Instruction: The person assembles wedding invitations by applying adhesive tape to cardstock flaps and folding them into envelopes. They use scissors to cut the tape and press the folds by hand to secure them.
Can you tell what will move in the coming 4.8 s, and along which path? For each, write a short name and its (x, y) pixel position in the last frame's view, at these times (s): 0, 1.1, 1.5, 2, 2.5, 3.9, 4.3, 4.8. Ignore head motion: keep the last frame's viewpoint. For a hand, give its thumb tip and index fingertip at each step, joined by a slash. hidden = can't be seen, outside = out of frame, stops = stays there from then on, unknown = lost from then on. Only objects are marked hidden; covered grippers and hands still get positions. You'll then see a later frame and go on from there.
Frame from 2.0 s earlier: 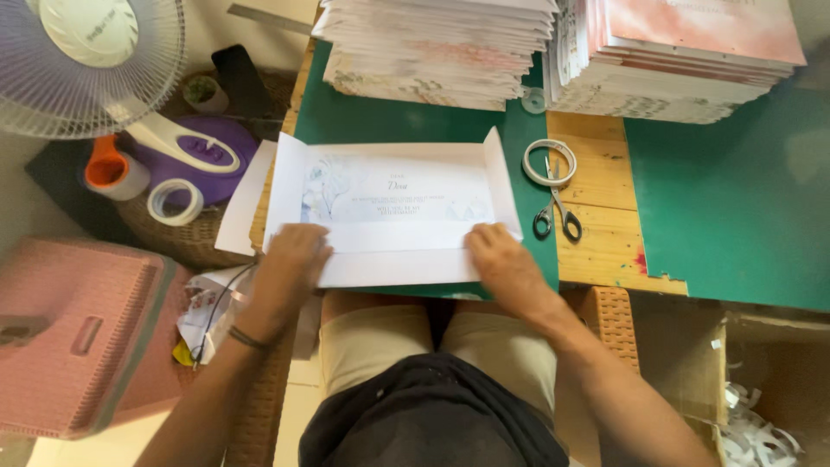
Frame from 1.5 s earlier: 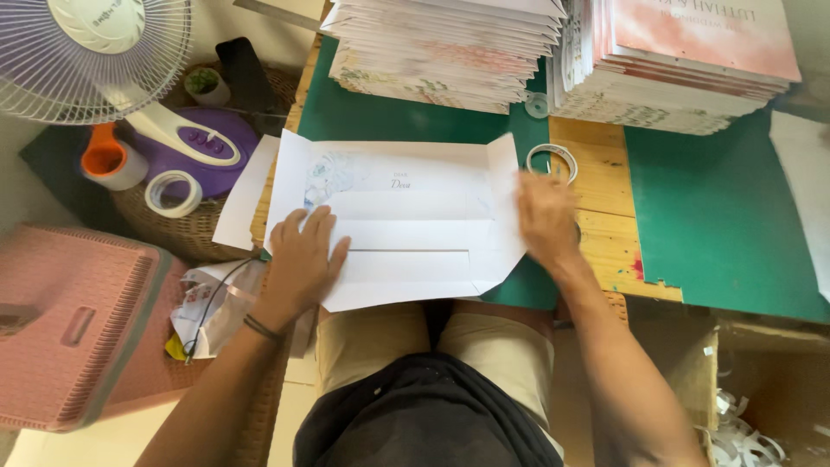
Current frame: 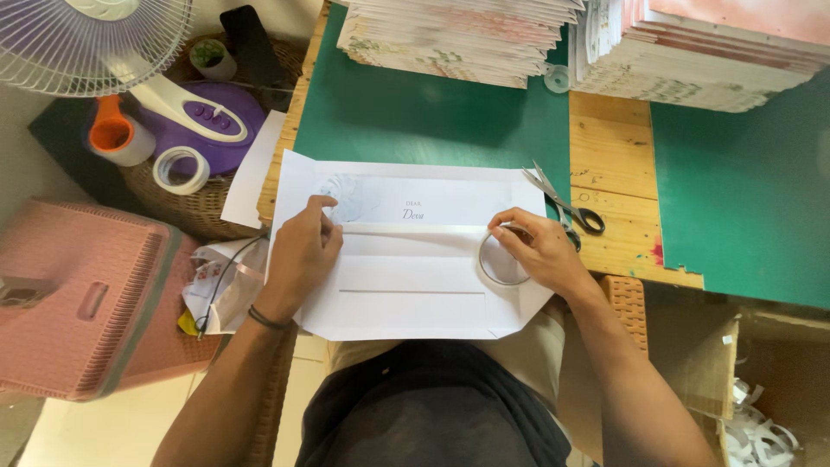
white floral envelope card printed 'Doa': (412, 246) (410, 251) (391, 247) (391, 242) (383, 251) (408, 170) stops
thin white double-sided tape roll: (504, 258) (525, 266) (462, 207) (472, 195) (445, 256) (497, 222) (482, 220) (499, 281)
black-handled scissors: (564, 208) (564, 208) (567, 217) (516, 304) (495, 249) (561, 215) stops
left hand: (339, 230)/(333, 206) (496, 268)/(497, 226) (446, 195)/(450, 208) (458, 208)/(452, 208) (449, 237)/(463, 217) (435, 263)/(421, 208) (398, 217)/(400, 201) (331, 239)/(327, 219)
right hand: (494, 232)/(492, 229) (515, 253)/(511, 225) (570, 239)/(575, 216) (528, 336)/(532, 290) (507, 273)/(511, 248) (498, 229)/(500, 219) (492, 232)/(495, 212) (490, 257)/(480, 255)

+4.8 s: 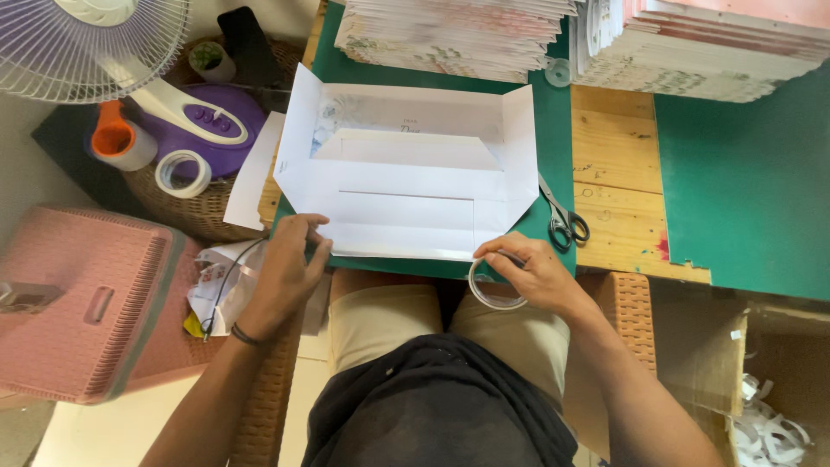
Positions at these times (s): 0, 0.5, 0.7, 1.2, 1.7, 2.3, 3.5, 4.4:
white floral envelope card printed 'Doa': (409, 171) (409, 171) (409, 171) (409, 171) (409, 171) (409, 171) (409, 171) (410, 203)
thin white double-sided tape roll: (498, 282) (504, 275) (511, 277) (512, 285) (499, 245) (499, 227) (499, 266) (555, 160)
black-handled scissors: (559, 214) (559, 214) (559, 214) (559, 214) (555, 213) (563, 190) (557, 204) (557, 204)
left hand: (328, 242)/(324, 223) (334, 251)/(332, 228) (332, 250)/(315, 210) (419, 263)/(429, 247) (480, 233)/(470, 247) (476, 221)/(465, 246) (483, 247)/(474, 242) (370, 233)/(338, 191)
right hand: (488, 258)/(479, 255) (492, 260)/(481, 257) (497, 260)/(484, 253) (495, 263)/(493, 245) (562, 234)/(575, 207) (576, 234)/(574, 185) (531, 229)/(520, 229) (350, 177)/(352, 172)

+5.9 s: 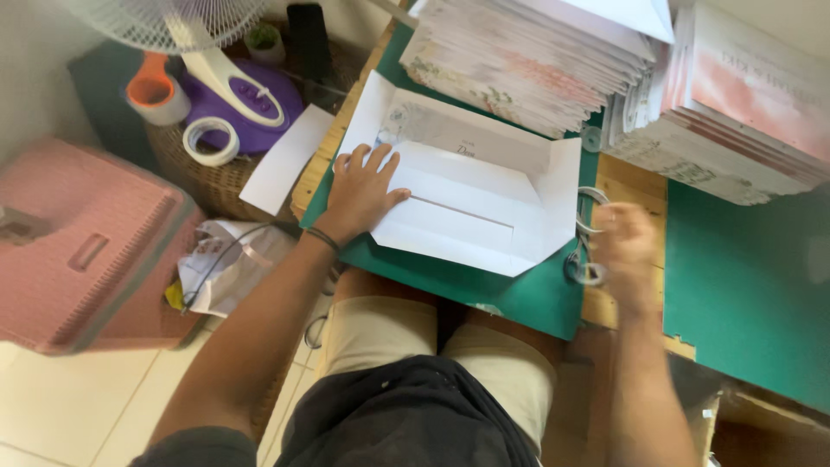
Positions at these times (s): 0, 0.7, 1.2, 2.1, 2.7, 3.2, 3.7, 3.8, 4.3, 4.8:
white floral envelope card printed 'Doa': (456, 182) (468, 180) (468, 180) (468, 180) (468, 180) (474, 177) (475, 175) (477, 177) stops
plain white rectangular paper insert: (285, 160) (285, 160) (285, 160) (285, 160) (285, 160) (285, 160) (303, 149) (292, 146) (478, 192) (467, 202)
left hand: (405, 197)/(395, 158) (411, 195)/(397, 157) (412, 193)/(398, 154) (407, 192)/(395, 154) (405, 183)/(388, 149) (292, 215)/(263, 194) (292, 197)/(274, 177) (279, 168)/(266, 142) (378, 175)/(368, 169) (389, 203)/(396, 178)
right hand: (604, 215)/(604, 214) (379, 243)/(383, 239) (387, 245)/(386, 238) outside/(824, 402) (572, 254)/(569, 250) (549, 234)/(539, 241) (536, 241)/(535, 246) (535, 244)/(534, 248) (564, 243)/(540, 234) (537, 239)/(546, 222)

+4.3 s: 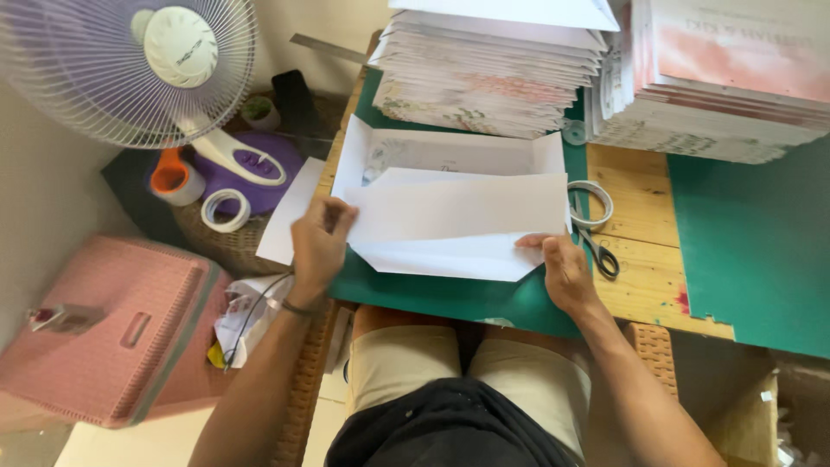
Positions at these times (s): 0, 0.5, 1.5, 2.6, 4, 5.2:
white floral envelope card printed 'Doa': (454, 201) (454, 198) (453, 195) (438, 189) (449, 197) (449, 191)
plain white rectangular paper insert: (456, 208) (452, 217) (453, 215) (437, 221) (458, 220) hidden
left hand: (355, 208)/(346, 205) (375, 232)/(378, 207) (371, 231)/(373, 206) (449, 253)/(433, 226) (368, 210)/(387, 184) (442, 242)/(427, 180)
right hand: (549, 242)/(526, 237) (523, 243)/(529, 224) (526, 242)/(536, 225) (538, 227)/(536, 219) (396, 229)/(421, 238) (482, 193)/(482, 193)

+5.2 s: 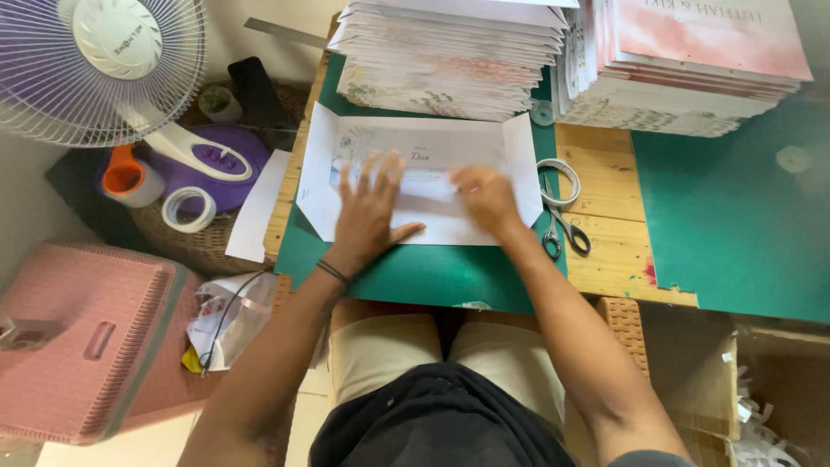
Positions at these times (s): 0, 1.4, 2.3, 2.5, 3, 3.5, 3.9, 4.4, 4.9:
white floral envelope card printed 'Doa': (419, 179) (670, 240) (692, 246) (692, 246) (692, 246) (692, 246) (692, 246) (692, 246) hidden
thin white double-sided tape roll: (555, 182) (555, 182) (555, 182) (555, 182) (555, 182) (535, 191) (476, 268) (513, 263) (534, 259)
white floral envelope card printed 'Motto': hidden outside (398, 169) (396, 220) (398, 227) (404, 257) (399, 257) (409, 251) (414, 254)
left hand: (417, 231)/(396, 169) (381, 221)/(358, 176) (393, 231)/(384, 189) (362, 233)/(357, 220) (354, 266)/(326, 207) (354, 279)/(355, 233) (413, 282)/(413, 260) (342, 231)/(331, 211) (350, 232)/(311, 170)
right hand: (454, 179)/(454, 179) (636, 235)/(661, 213) (399, 301)/(382, 261) (446, 271)/(439, 246) (480, 227)/(479, 210) (578, 192)/(561, 199) (495, 288)/(492, 278) (503, 238)/(498, 235) (520, 240)/(509, 235)

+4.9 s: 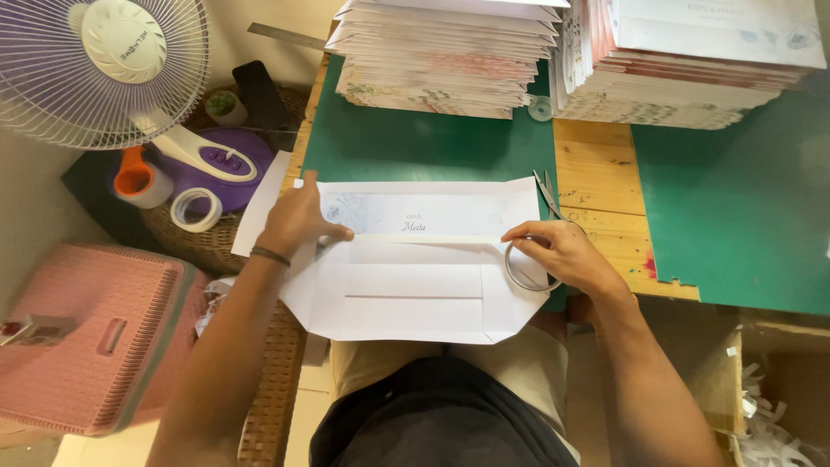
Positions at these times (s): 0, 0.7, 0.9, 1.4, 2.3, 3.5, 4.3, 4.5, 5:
thin white double-sided tape roll: (532, 263) (500, 266) (474, 230) (458, 196) (437, 257) (491, 236) (464, 274) (482, 288) (484, 287)
black-handled scissors: (550, 205) (550, 205) (565, 211) (541, 242) (523, 224) (547, 226) stops
white floral envelope card printed 'Motto': (412, 259) (409, 260) (402, 263) (384, 256) (382, 259) (401, 197) stops
left hand: (350, 238)/(312, 177) (487, 256)/(496, 235) (458, 225)/(467, 222) (441, 198)/(447, 219) (441, 235)/(447, 224) (443, 288)/(418, 225) (347, 249)/(349, 235) (342, 261)/(343, 247) (342, 265)/(342, 253)
right hand: (518, 244)/(507, 240) (509, 249)/(508, 223) (549, 230)/(566, 217) (552, 278)/(535, 243) (533, 253)/(540, 233) (493, 240)/(491, 231) (474, 252)/(473, 243) (472, 269)/(468, 266) (469, 267)/(463, 267)

